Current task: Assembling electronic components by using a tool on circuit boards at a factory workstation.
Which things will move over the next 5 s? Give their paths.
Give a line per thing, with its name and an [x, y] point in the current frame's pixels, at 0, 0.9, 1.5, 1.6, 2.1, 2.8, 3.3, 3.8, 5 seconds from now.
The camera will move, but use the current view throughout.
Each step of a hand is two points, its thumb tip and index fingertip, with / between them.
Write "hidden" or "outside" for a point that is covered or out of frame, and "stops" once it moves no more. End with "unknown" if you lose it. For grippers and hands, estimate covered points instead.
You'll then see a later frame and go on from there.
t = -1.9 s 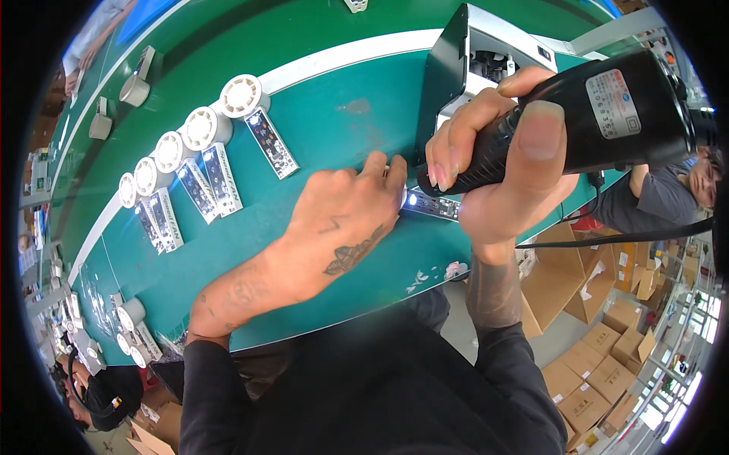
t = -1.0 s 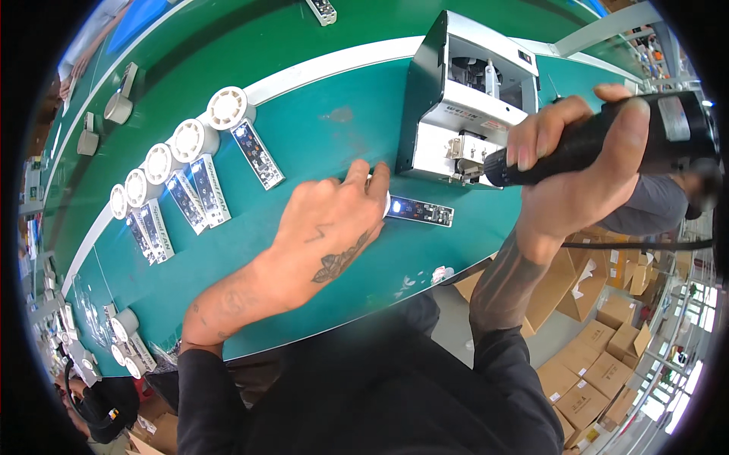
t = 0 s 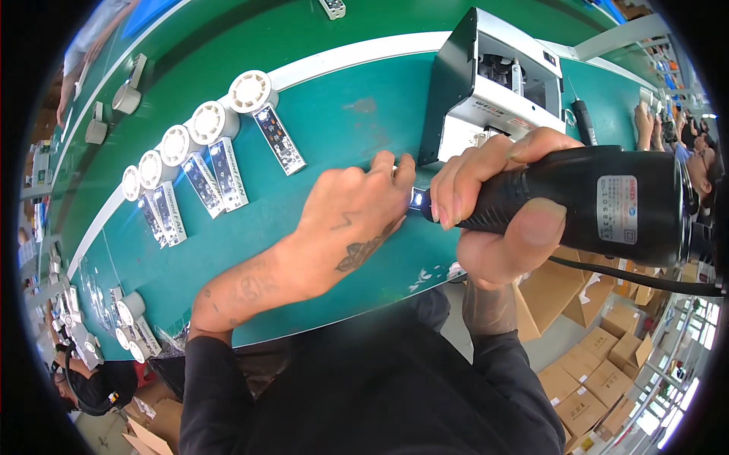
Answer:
black electric screwdriver: [569, 199] [530, 217] [528, 213] [531, 215] [607, 246] [600, 209] [601, 233] [636, 228] [583, 221]
white handheld fan with exposed circuit board: [418, 200] [204, 52] [184, 33] stops
white handheld fan with exposed circuit board: [331, 7] [331, 7] [331, 7] outside [385, 211] [418, 212] stops
left hand: [388, 204]/[392, 176] [218, 46]/[187, 60] [273, 5]/outside [275, 6]/outside [354, 233]/[359, 202] [410, 224]/[408, 206] stops
right hand: [557, 232]/[531, 142] [570, 205]/[554, 188] [567, 197]/[547, 184] [568, 199]/[550, 181] [653, 284]/[629, 222] [648, 204]/[604, 146] [656, 292]/[633, 193] [708, 322]/[653, 223] [625, 211]/[580, 163]

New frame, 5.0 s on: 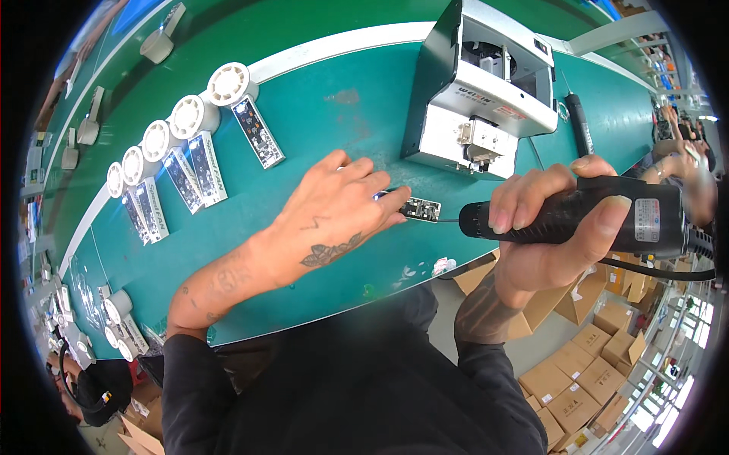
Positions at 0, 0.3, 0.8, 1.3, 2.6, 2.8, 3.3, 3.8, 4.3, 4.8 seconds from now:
black electric screwdriver: [581, 216] [572, 241] [621, 215] [600, 202] [588, 208] [584, 212] [615, 123] [572, 153] [575, 146] [637, 175]
white handheld fan with exposed circuit board: [406, 206] [405, 206] [413, 207] [414, 205] [413, 205] [413, 205] [431, 205] [419, 205] [418, 204] [423, 207]
left hand: [394, 218]/[396, 198] [392, 221]/[400, 195] [407, 221]/[405, 201] [411, 221]/[412, 198] [409, 220]/[416, 196] [408, 219]/[415, 196] [421, 226]/[427, 196] [382, 225]/[401, 170] [377, 228]/[400, 174] [382, 224]/[410, 175]
right hand: [626, 207]/[577, 155] [600, 241]/[565, 187] [702, 240]/[657, 147] [657, 175]/[609, 125] [614, 183]/[579, 170] [617, 190]/[582, 165] [654, 76]/[607, 58] [589, 87]/[532, 78] [546, 90]/[516, 99] [699, 166]/[647, 101]

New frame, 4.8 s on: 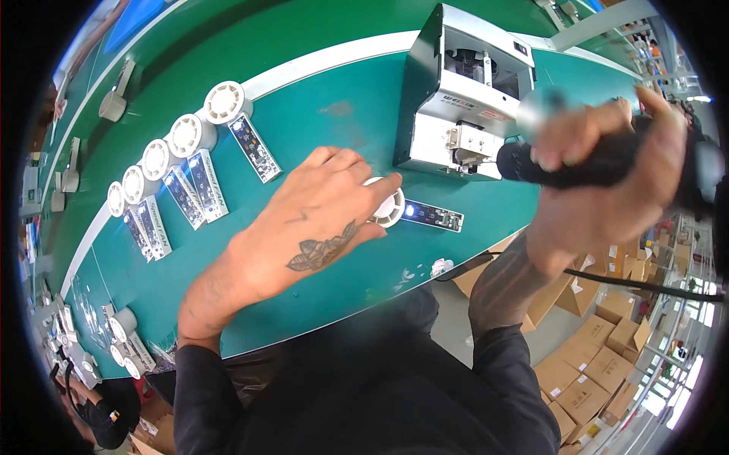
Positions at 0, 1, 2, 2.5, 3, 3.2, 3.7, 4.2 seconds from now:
black electric screwdriver: [609, 159] [548, 179] [560, 222] [508, 215] [510, 209] [509, 211] [516, 212] [527, 214]
white handheld fan with exposed circuit board: [411, 210] [384, 210] [389, 195] hidden [258, 8] outside outside outside
white handheld fan with exposed circuit board: [239, 126] [239, 126] [239, 126] [239, 126] [239, 126] [239, 126] [238, 119] [309, 160]
left hand: [375, 229]/[397, 181] [369, 230]/[391, 179] [367, 212]/[388, 176] [302, 165]/[266, 101] [279, 35]/[242, 23] [267, 25]/[238, 13] [237, 126]/[242, 78] [289, 172]/[291, 129]
right hand: [671, 142]/[614, 88] [589, 149]/[523, 110] [617, 233]/[581, 179] [543, 198]/[526, 191] [543, 191]/[525, 187] [542, 190]/[524, 186] [553, 189]/[533, 186] [571, 195]/[550, 180]

